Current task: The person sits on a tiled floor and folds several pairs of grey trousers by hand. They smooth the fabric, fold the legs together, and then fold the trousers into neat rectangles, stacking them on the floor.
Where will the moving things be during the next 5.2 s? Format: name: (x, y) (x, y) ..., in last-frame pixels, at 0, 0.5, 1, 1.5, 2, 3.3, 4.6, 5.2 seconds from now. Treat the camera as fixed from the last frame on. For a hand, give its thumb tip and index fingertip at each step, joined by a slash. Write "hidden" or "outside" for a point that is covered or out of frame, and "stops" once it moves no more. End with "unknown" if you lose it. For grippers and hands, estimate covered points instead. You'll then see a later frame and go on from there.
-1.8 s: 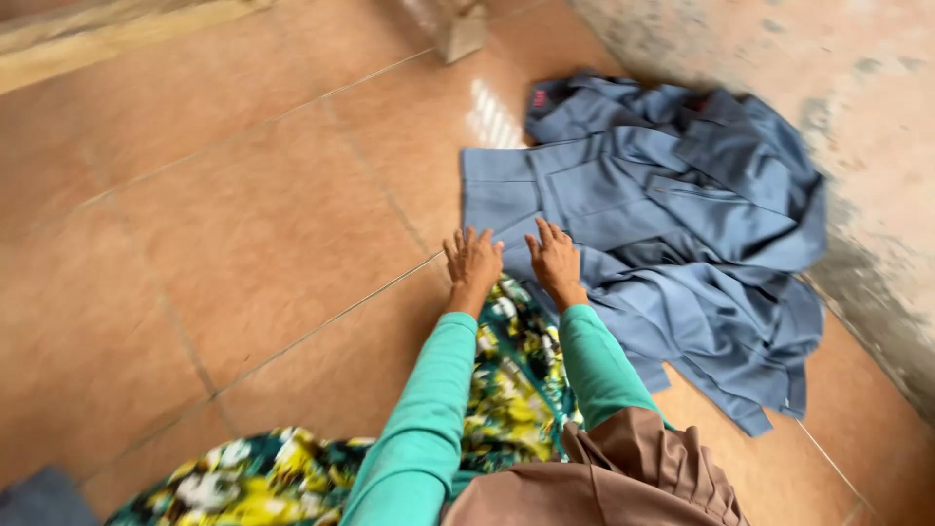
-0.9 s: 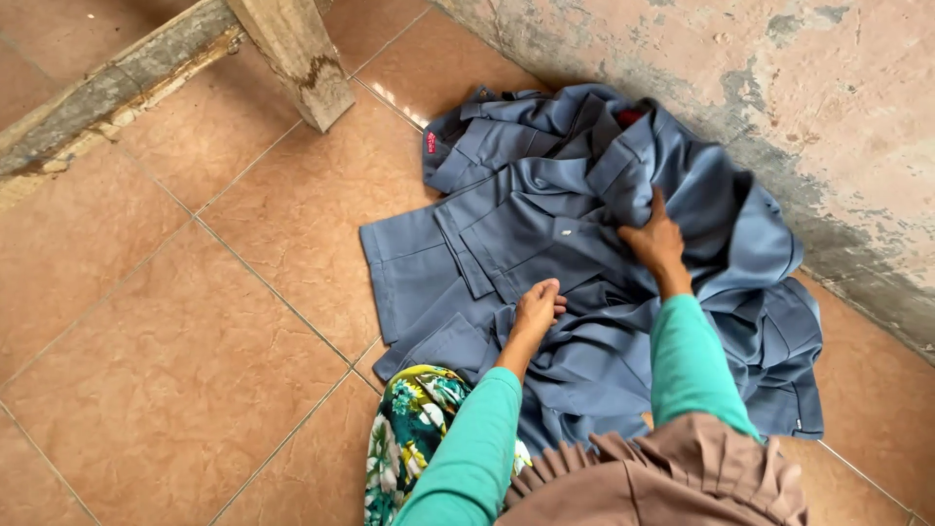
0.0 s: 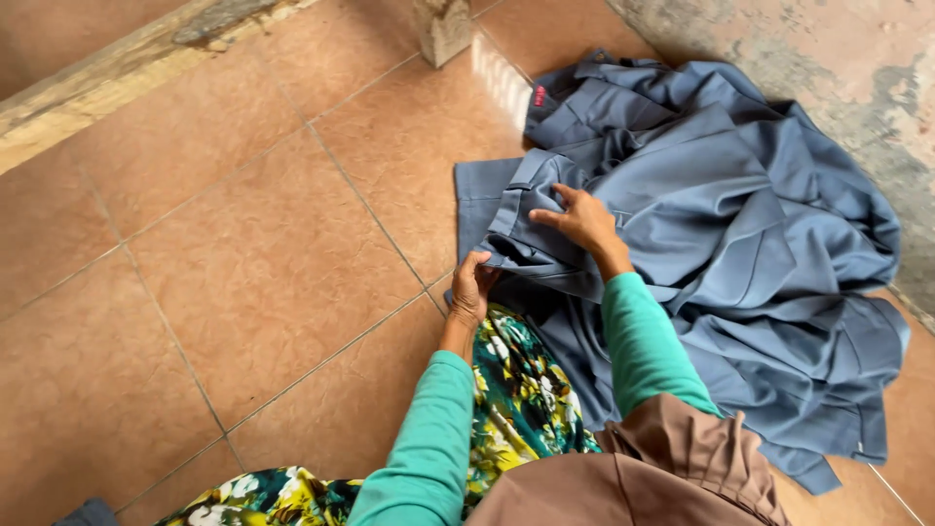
grey trousers: (657, 212) (623, 208) (609, 216) (554, 221) (503, 240) (371, 247) (312, 323) (313, 313)
left hand: (487, 253)/(484, 260) (482, 267)/(469, 263) (447, 233)/(454, 236) (396, 241)/(405, 250) (360, 267)/(354, 277) (199, 303)/(231, 313) (281, 368)/(311, 363) (256, 376)/(293, 372)
right hand: (533, 216)/(554, 190) (513, 173)/(524, 159) (516, 154)/(532, 146) (429, 255)/(429, 251) (420, 306)/(409, 307) (409, 284)/(410, 291) (358, 351)/(345, 361) (393, 336)/(404, 321)

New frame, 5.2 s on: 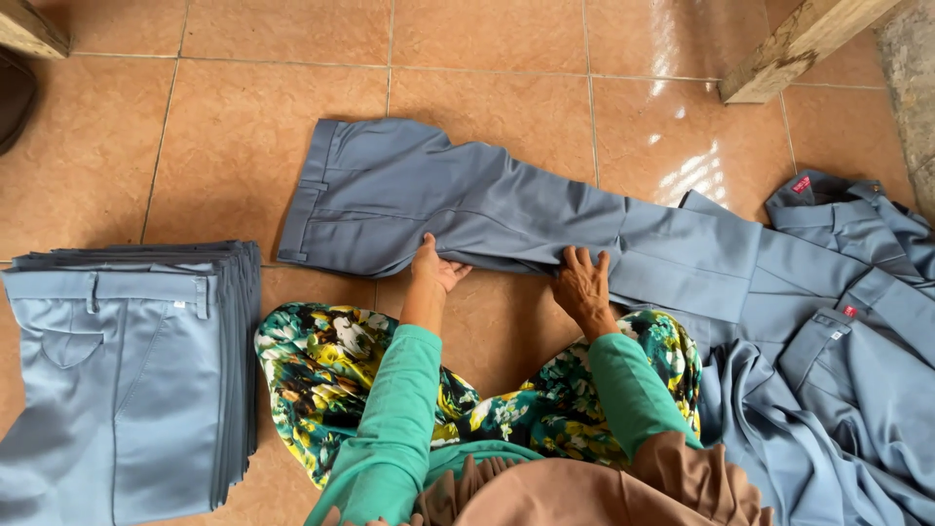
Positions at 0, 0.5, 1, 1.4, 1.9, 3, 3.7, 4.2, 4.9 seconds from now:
grey trousers: (519, 216) (487, 208) (450, 213) (438, 210) (440, 209) (443, 218) (454, 205) (454, 219) (466, 225)
left hand: (424, 232)/(439, 251) (342, 200)/(366, 198) (356, 257)/(337, 247) (336, 228)/(297, 229) (436, 271)/(438, 249) (427, 269)/(428, 265) (437, 263)/(433, 256) (446, 281)/(449, 275) (578, 316)/(580, 304)
right hand: (551, 278)/(568, 273) (559, 283)/(556, 282) (514, 284)/(505, 274) (540, 286)/(541, 271) (584, 279)/(581, 275) (607, 268)/(638, 259) (639, 201)/(657, 189) (630, 267)/(641, 261) (603, 183)/(618, 163)

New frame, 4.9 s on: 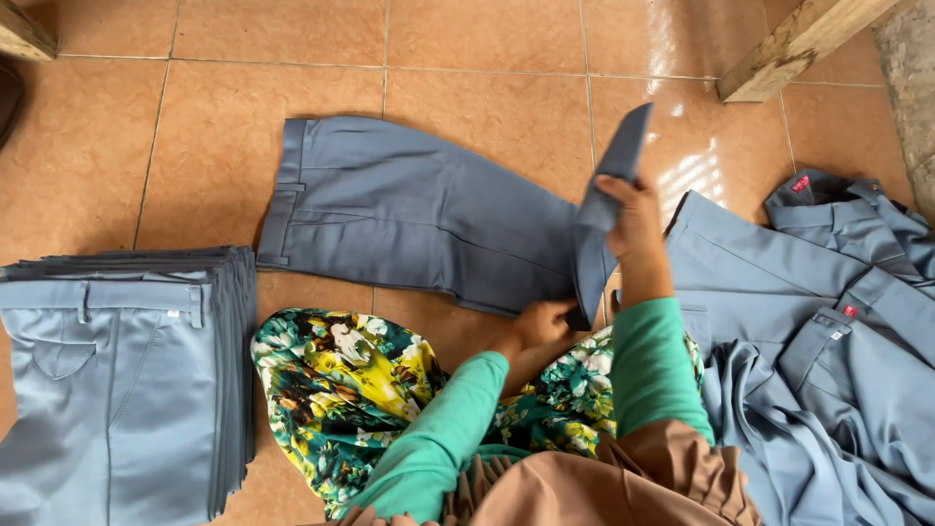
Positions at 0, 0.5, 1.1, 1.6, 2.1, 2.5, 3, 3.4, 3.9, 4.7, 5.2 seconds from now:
grey trousers: (460, 226) (442, 222) (429, 229) (433, 228) (431, 227) (463, 228) (476, 239) (482, 241) (482, 246) (500, 245) (457, 251)
left hand: (573, 317)/(576, 304) (451, 244)/(436, 248) (423, 256)/(411, 258) (438, 244)/(422, 253) (433, 270)/(421, 269) (474, 284)/(467, 254) (532, 337)/(533, 312) (509, 345)/(516, 346) (412, 237)/(403, 236) (449, 283)/(422, 285) (410, 280)/(401, 270)
right hand: (597, 184)/(612, 164) (547, 233)/(551, 221) (603, 246)/(597, 238) (593, 266)/(611, 256) (569, 287)/(592, 279) (622, 253)/(627, 224) (536, 188)/(542, 158) (499, 284)/(503, 257) (507, 299)/(514, 270) (514, 280)/(527, 253) (508, 343)/(500, 281)

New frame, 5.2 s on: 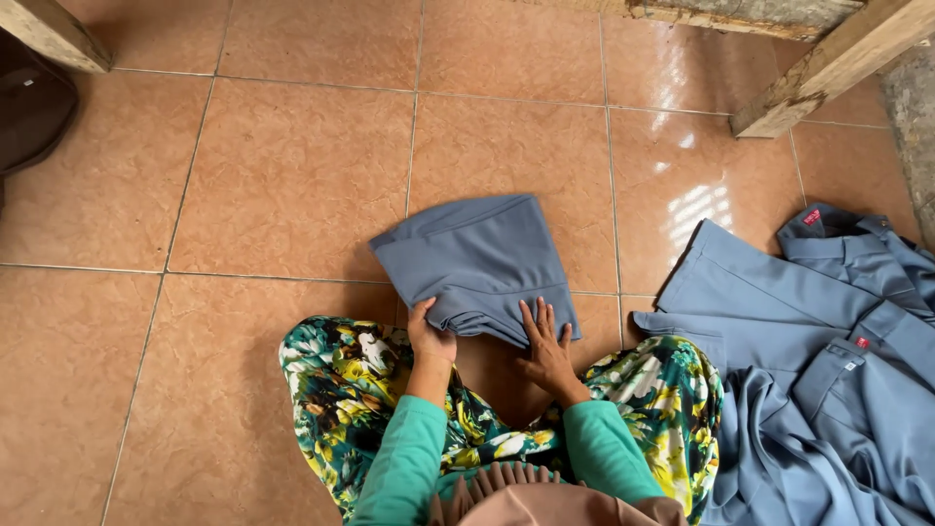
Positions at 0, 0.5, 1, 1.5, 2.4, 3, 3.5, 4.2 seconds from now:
grey trousers: (479, 270) (466, 256) (481, 261) (484, 268) (470, 271) (173, 261) (195, 409) (206, 395)
left hand: (433, 296)/(423, 287) (496, 226)/(467, 205) (521, 339)/(510, 308) (521, 344)/(517, 353) (441, 302)/(429, 305) (92, 337)/(86, 317) (197, 488)/(183, 498) (213, 471)/(195, 491)
right hand: (525, 364)/(520, 302) (522, 306)/(520, 312) (538, 320)/(550, 307) (535, 268)/(554, 261) (554, 240)/(571, 229) (265, 141)/(273, 105) (266, 332)/(270, 300) (274, 304)/(285, 292)

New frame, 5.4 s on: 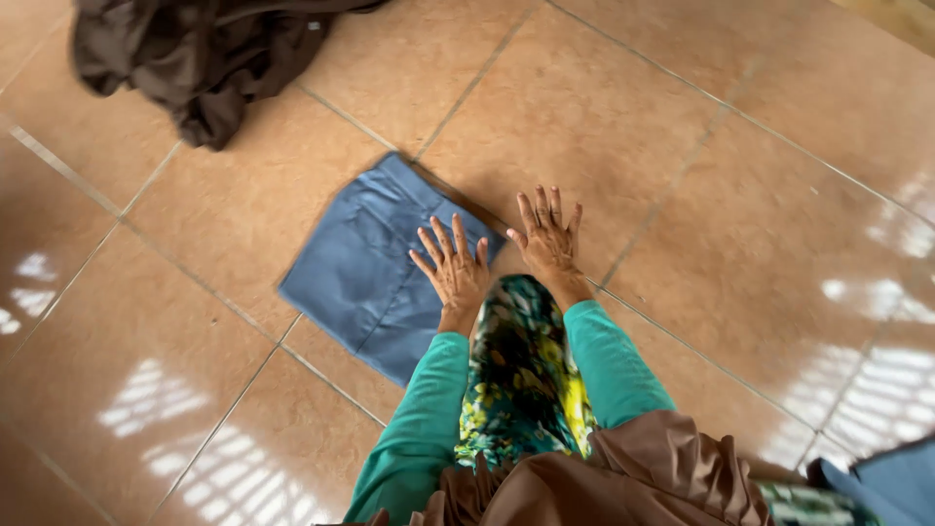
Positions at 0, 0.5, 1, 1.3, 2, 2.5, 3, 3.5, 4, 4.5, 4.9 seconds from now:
grey trousers: outside outside outside outside outside outside outside outside outside outside (896, 420)
left hand: (484, 241)/(453, 216) (587, 245)/(564, 213) (734, 364)/(727, 327) (870, 495)/(873, 459) outside outside outside (887, 369)/(904, 366) outside (830, 336)/(825, 339) (683, 298)/(678, 294)
right hand: (509, 231)/(520, 194) (612, 264)/(640, 233) (759, 383)/(798, 374) (876, 512)/(920, 518) outside outside outside outside outside (892, 468)/(891, 470) (765, 385)/(768, 377)

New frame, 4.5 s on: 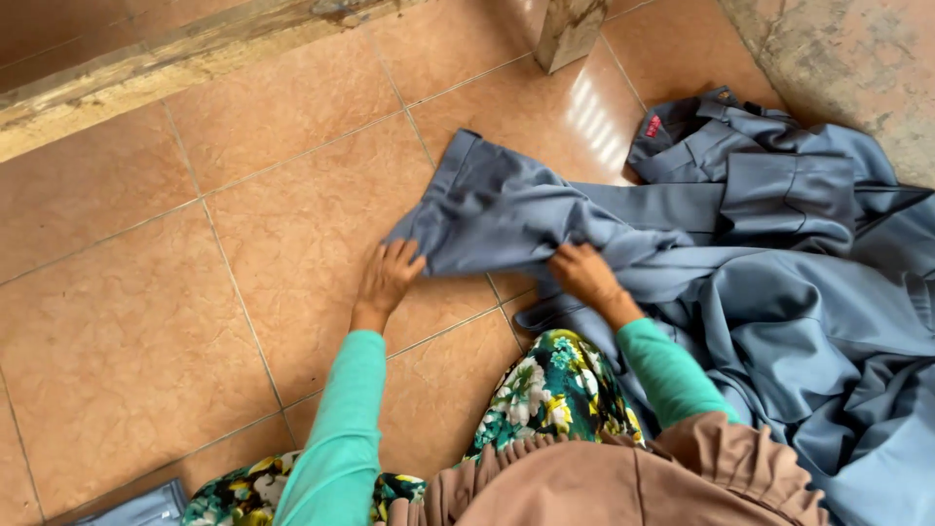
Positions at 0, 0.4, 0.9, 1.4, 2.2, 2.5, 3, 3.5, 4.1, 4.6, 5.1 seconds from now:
grey trousers: (570, 234) (485, 273) (394, 302) (384, 324) (322, 371) (321, 371) (310, 380) (281, 412) (300, 368) (203, 345) (279, 359)
left hand: (417, 259)/(416, 264) (342, 333)/(333, 338) (319, 373)/(321, 394) (309, 359)/(322, 367) (287, 385)/(305, 394) (278, 392)/(294, 399) (271, 394)/(289, 402) (244, 436)/(310, 427) (299, 365)/(338, 357) (129, 358)/(167, 323) (184, 423)/(200, 436)
right hand: (558, 264)/(558, 266) (466, 298)/(461, 292) (387, 343)/(389, 341) (431, 364)/(432, 362) (405, 349)/(398, 355) (411, 338)/(395, 335) (408, 376)/(409, 372) (398, 390)/(387, 382) (459, 378)/(447, 364) (430, 299)/(417, 305) (446, 384)/(427, 364)

